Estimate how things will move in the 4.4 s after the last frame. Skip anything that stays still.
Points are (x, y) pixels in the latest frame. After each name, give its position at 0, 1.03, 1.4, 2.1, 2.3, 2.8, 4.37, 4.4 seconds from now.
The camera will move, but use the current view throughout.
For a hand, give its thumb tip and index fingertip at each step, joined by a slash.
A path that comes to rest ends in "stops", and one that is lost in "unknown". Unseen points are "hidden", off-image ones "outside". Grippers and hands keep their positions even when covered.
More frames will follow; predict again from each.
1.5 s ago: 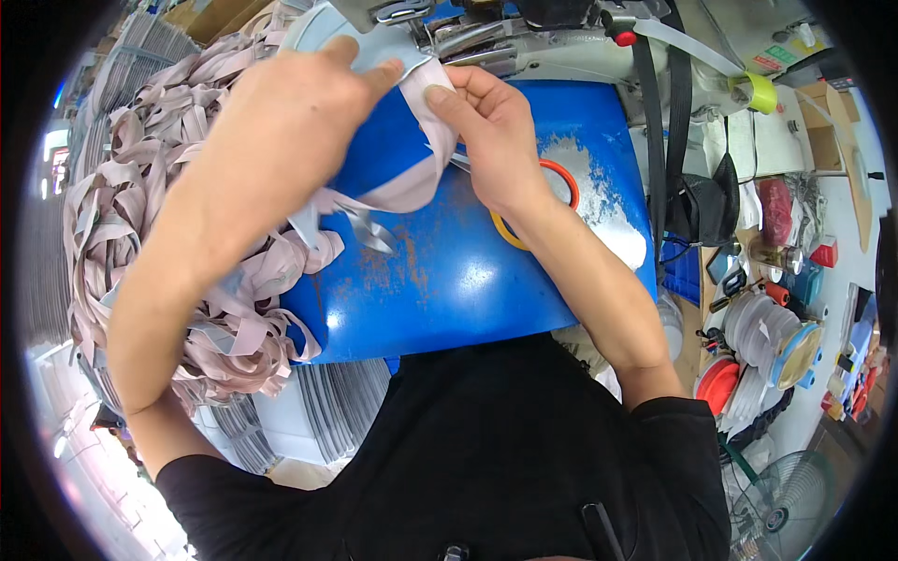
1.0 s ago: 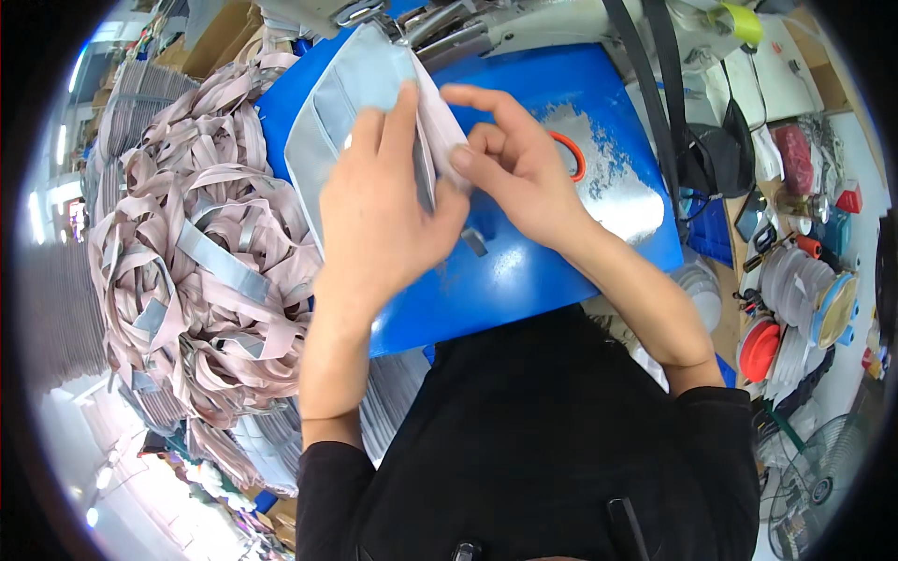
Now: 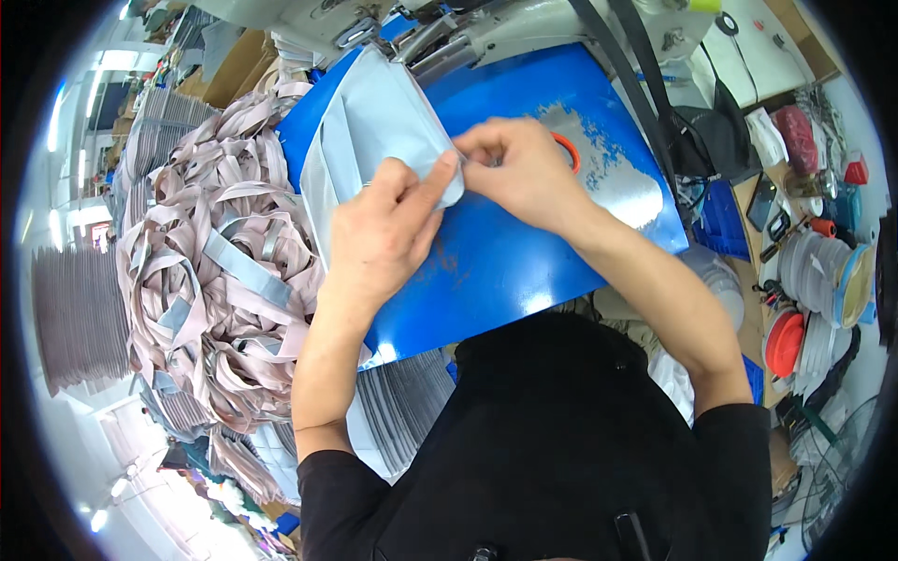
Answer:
pink and grey mesh pouch piece with zipper band: (376, 147) (362, 95) (356, 98) (359, 200) (371, 209) (392, 207) (388, 176) (387, 178)
left hand: (426, 208)/(452, 159) (359, 132)/(366, 74) (346, 124)/(378, 83) (364, 114)/(382, 73) (376, 112)/(385, 75) (391, 105)/(391, 72) (330, 207)/(307, 177) (322, 209)/(299, 177)
right hand: (465, 176)/(450, 155) (407, 89)/(405, 91) (396, 97)/(402, 90) (409, 88)/(410, 90) (408, 87)/(408, 90) (407, 84)/(409, 90) (499, 22)/(468, 51) (523, 7)/(486, 39)

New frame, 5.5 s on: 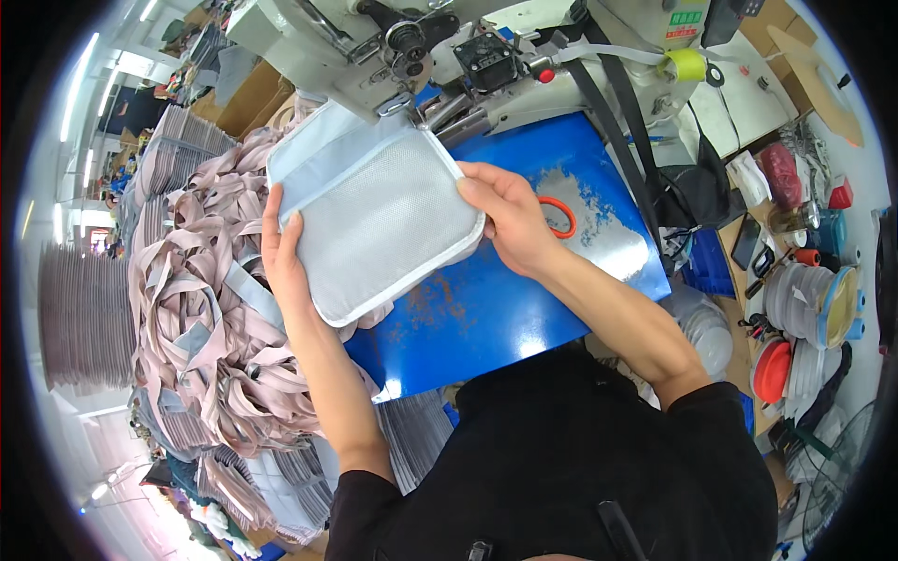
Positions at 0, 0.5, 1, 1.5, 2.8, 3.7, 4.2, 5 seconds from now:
pink and grey mesh pouch piece with zipper band: (376, 213) (346, 161) (350, 168) (350, 204) (495, 326) (469, 314) (468, 305) (468, 305)
light blue fabric panel: (347, 466) (347, 466) (347, 466) (347, 466) (347, 466) (347, 466) (344, 463) (385, 461)
scissors with red and yellow handles: (550, 217) (550, 217) (550, 217) (550, 217) (551, 208) (565, 196) stops
left hand: (299, 218)/(288, 186) (280, 172)/(282, 158) (327, 213)/(308, 195) (333, 244)/(318, 235) (481, 390)/(471, 352) (368, 447)/(347, 443) (380, 466)/(359, 447) (374, 460)/(361, 447)
right hand: (464, 183)/(440, 173) outside unknown

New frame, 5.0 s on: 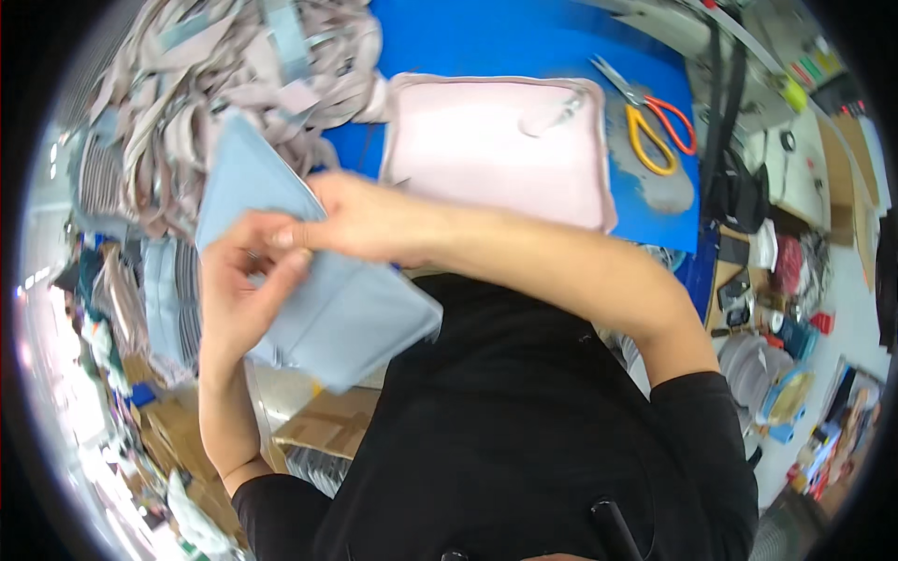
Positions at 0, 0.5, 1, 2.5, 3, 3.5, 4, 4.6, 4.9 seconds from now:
pink and grey mesh pouch piece with zipper band: (498, 151) (498, 151) (609, 207) (488, 110) hidden hidden hidden hidden hidden
light blue fabric panel: (312, 273) (501, 215) (486, 170) (479, 148) (499, 58) (494, 35) (496, 25) (490, 22) outside
left hand: (299, 261)/(293, 234) (411, 125)/(391, 151) (411, 82)/(409, 83) (392, 99)/(361, 95) outside outside outside outside (582, 36)/outside
right hand: (276, 240)/(278, 241) (528, 151)/(543, 157) (504, 97)/(514, 94) (571, 139)/(628, 130) (565, 39)/(564, 55) (577, 4)/(567, 19) outside/(570, 8) outside outside/(588, 4)

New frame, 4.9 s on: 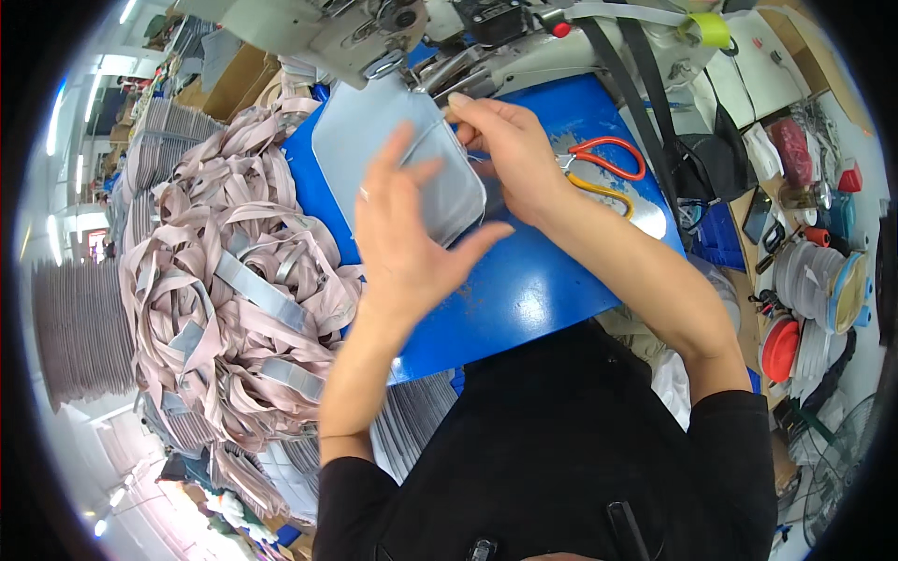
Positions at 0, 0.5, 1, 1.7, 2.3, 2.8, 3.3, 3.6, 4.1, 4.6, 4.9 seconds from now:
pink and grey mesh pouch piece with zipper band: hidden (455, 154) (434, 133) (377, 173) (379, 170) (362, 163) (381, 206) (386, 210) (444, 211) (462, 199) (475, 196)
light blue fabric panel: (393, 161) (388, 164) (347, 138) (320, 125) (330, 136) (327, 124) (358, 116) (370, 118) (319, 155) (363, 166) (379, 180)
left hand: (459, 190)/(426, 155) (441, 202)/(449, 191) (414, 146)/(424, 138) (348, 137)/(362, 142) (385, 208)/(371, 213) (445, 193)/(436, 180) (317, 157)/(377, 95) (319, 139)/(383, 102) (384, 172)/(387, 141) (438, 179)/(443, 133) (449, 237)/(465, 182)
right hand: (452, 108)/(446, 124) (457, 179)/(456, 174) (430, 125)/(425, 130) (408, 106)/(420, 113) (413, 104)/(420, 117) (418, 132)/(422, 130) (427, 138)/(419, 124) (429, 136)/(417, 124) (428, 129)/(420, 116) (467, 171)/(449, 142) (479, 201)/(467, 187)

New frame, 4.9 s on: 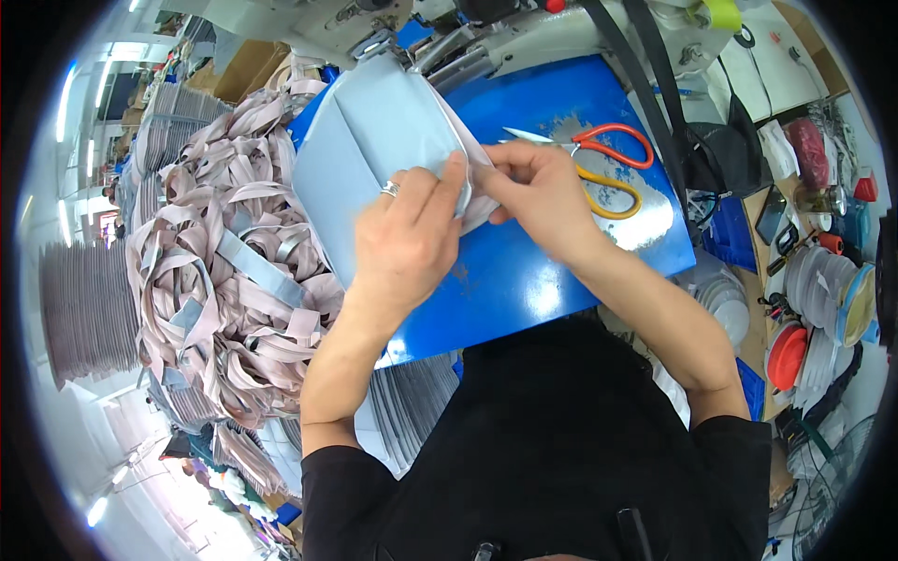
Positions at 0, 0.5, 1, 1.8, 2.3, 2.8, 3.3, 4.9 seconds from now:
pink and grey mesh pouch piece with zipper band: (474, 175) (439, 110) (411, 147) (385, 198) (385, 202) (477, 221) (506, 183) (368, 175)
light blue fabric panel: (376, 157) (363, 113) (343, 131) (363, 108) (352, 93) (389, 214) (422, 196) (337, 96)
left hand: (446, 216)/(462, 160) (423, 150)/(436, 102) (407, 174)/(402, 126) (326, 141)/(388, 92) (342, 131)/(387, 91) (424, 131)/(423, 102) (514, 269)/(520, 233) (319, 150)/(389, 98)
right hand: (479, 181)/(467, 166) (432, 106)/(419, 103) (415, 106)/(426, 97) (428, 119)/(419, 101) (425, 103)/(418, 96) (435, 119)/(429, 100) (525, 234)/(514, 216) (412, 108)/(423, 90)

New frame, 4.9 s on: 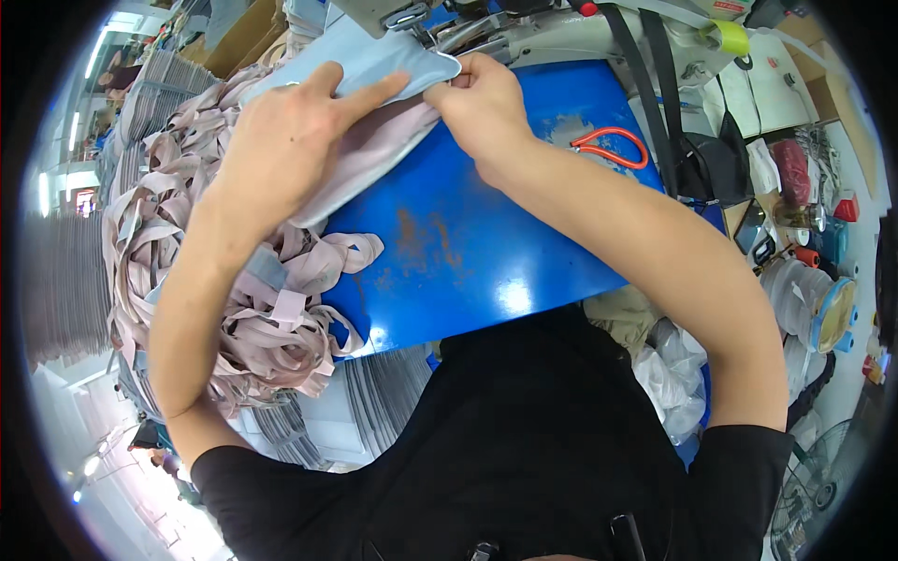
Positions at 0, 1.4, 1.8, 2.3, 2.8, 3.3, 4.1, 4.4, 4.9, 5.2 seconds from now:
pink and grey mesh pouch piece with zipper band: (372, 151) (477, 194) (487, 162) (286, 233) (402, 116) (394, 128) (334, 251) (386, 266) (491, 244) (532, 218)
light blue fabric panel: (351, 67) (336, 140) (387, 138) (325, 122) (368, 88) (315, 92) (277, 147) (299, 162) (371, 192) (449, 193)
left hand: (327, 120)/(409, 73) (443, 109)/(439, 82) (451, 198)/(471, 154) (436, 126)/(450, 103) (384, 107)/(394, 50) (372, 108)/(419, 75) (410, 85)/(401, 85) (419, 97)/(413, 93) (444, 100)/(438, 86) (443, 104)/(424, 84)
right hand: (423, 89)/(433, 74) (448, 95)/(438, 80) (493, 174)/(476, 157) (448, 100)/(437, 93) (426, 75)/(430, 77) (439, 99)/(439, 80) (431, 77)/(427, 73) (433, 80)/(430, 76) (450, 78)/(440, 84) (457, 91)/(463, 81)

